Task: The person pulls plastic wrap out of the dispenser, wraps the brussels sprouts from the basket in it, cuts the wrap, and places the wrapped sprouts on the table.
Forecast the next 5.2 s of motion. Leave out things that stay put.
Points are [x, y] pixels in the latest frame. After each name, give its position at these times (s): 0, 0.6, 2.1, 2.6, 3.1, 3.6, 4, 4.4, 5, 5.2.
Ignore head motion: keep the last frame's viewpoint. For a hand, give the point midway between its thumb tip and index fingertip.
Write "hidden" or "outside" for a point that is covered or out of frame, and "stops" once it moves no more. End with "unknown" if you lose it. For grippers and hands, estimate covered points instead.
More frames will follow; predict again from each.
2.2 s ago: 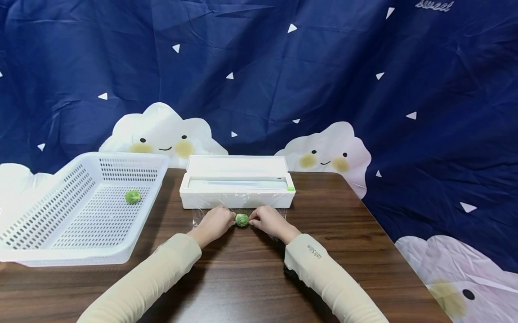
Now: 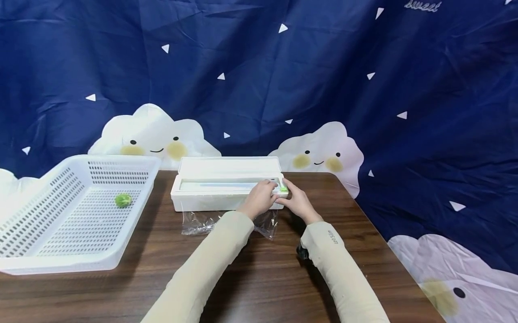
green slide cutter tab: [283, 189] [284, 189] [279, 189] [267, 189] [243, 189] [203, 189] [194, 189] [183, 190] [177, 190] [176, 190]
left hand: [283, 190] [289, 190] [282, 190] [271, 189] [247, 190] [206, 190] [190, 191] [179, 191] stops

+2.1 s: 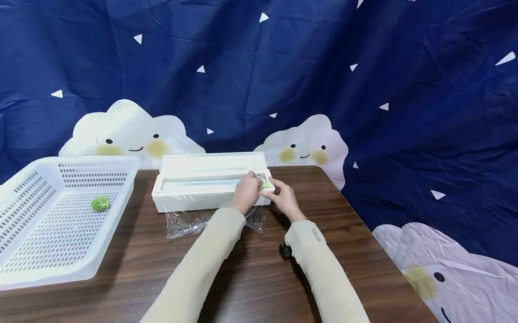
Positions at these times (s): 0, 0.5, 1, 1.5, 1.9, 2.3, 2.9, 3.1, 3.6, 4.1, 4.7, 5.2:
clear plastic wrap sheet: [197, 221] [197, 221] [197, 221] [197, 221] [197, 221] [197, 221] [197, 221] [197, 221] [197, 221] [197, 221] [197, 221] [218, 215]
green slide cutter tab: [265, 185] [253, 185] [229, 187] [186, 188] [177, 189] [165, 190] [158, 191] [157, 191] [157, 191] hidden hidden hidden
left hand: [269, 186] [258, 186] [233, 188] [189, 189] [172, 192] [161, 191] [158, 191] [159, 190] [164, 192] [174, 190] [176, 193] [176, 195]

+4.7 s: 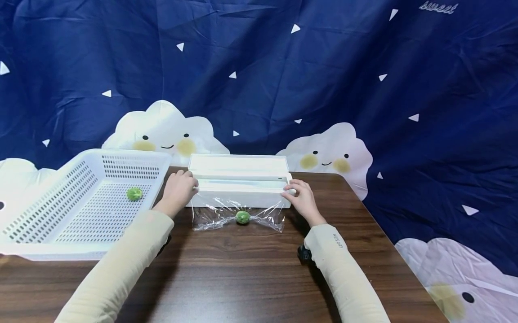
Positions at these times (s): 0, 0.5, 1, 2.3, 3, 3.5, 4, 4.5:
left hand: [203, 189] [203, 191] [203, 195] [202, 225] [202, 230] [202, 218] [232, 208] [242, 214]
right hand: [289, 192] [292, 194] [293, 196] [293, 225] [291, 227] [287, 219] [272, 208] [255, 211]

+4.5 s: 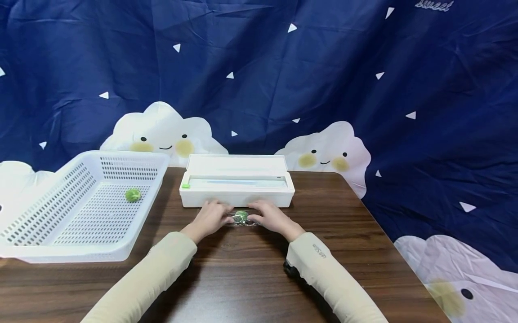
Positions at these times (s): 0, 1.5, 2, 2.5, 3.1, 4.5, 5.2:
green brussels sprout: [241, 217] [242, 218] [240, 222] [242, 225] [242, 225] [239, 227] [238, 230]
clear plastic wrap sheet: [241, 218] [242, 219] [240, 222] [242, 225] [242, 225] [240, 228] [238, 230]
left hand: [241, 214] [238, 222] [240, 230] [240, 230] [239, 229] [234, 227] [220, 234]
right hand: [253, 211] [256, 223] [251, 226] [254, 228] [256, 229] [262, 230] [270, 236]

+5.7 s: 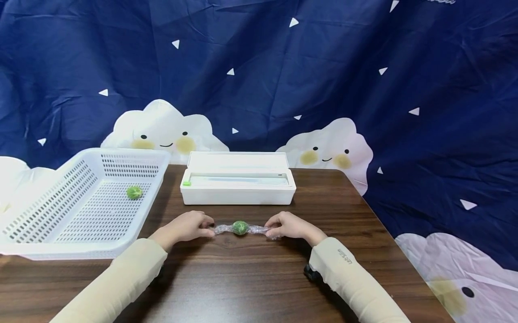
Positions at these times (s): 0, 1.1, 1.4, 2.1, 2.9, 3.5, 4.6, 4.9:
clear plastic wrap sheet: [240, 229] [240, 229] [242, 230] [243, 230] [243, 231] [243, 239] [241, 237] [240, 235]
left hand: [220, 230] [208, 223] [220, 215] [232, 224] [235, 221] [239, 217] [240, 221] [243, 223]
right hand: [272, 233] [278, 235] [274, 230] [265, 229] [263, 237] [258, 245] [253, 249] [255, 251]

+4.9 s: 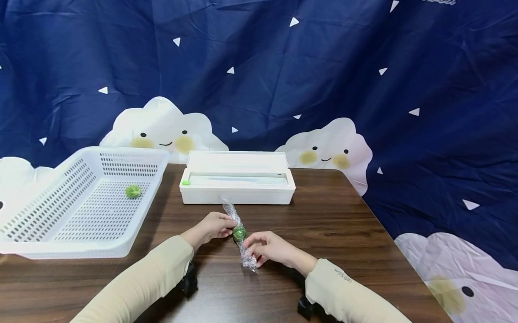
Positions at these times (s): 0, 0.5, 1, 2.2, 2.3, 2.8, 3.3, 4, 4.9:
right hand: [254, 251] [251, 250] [247, 239] [249, 228] [249, 228] [249, 230] [249, 234] [250, 231] [251, 230]

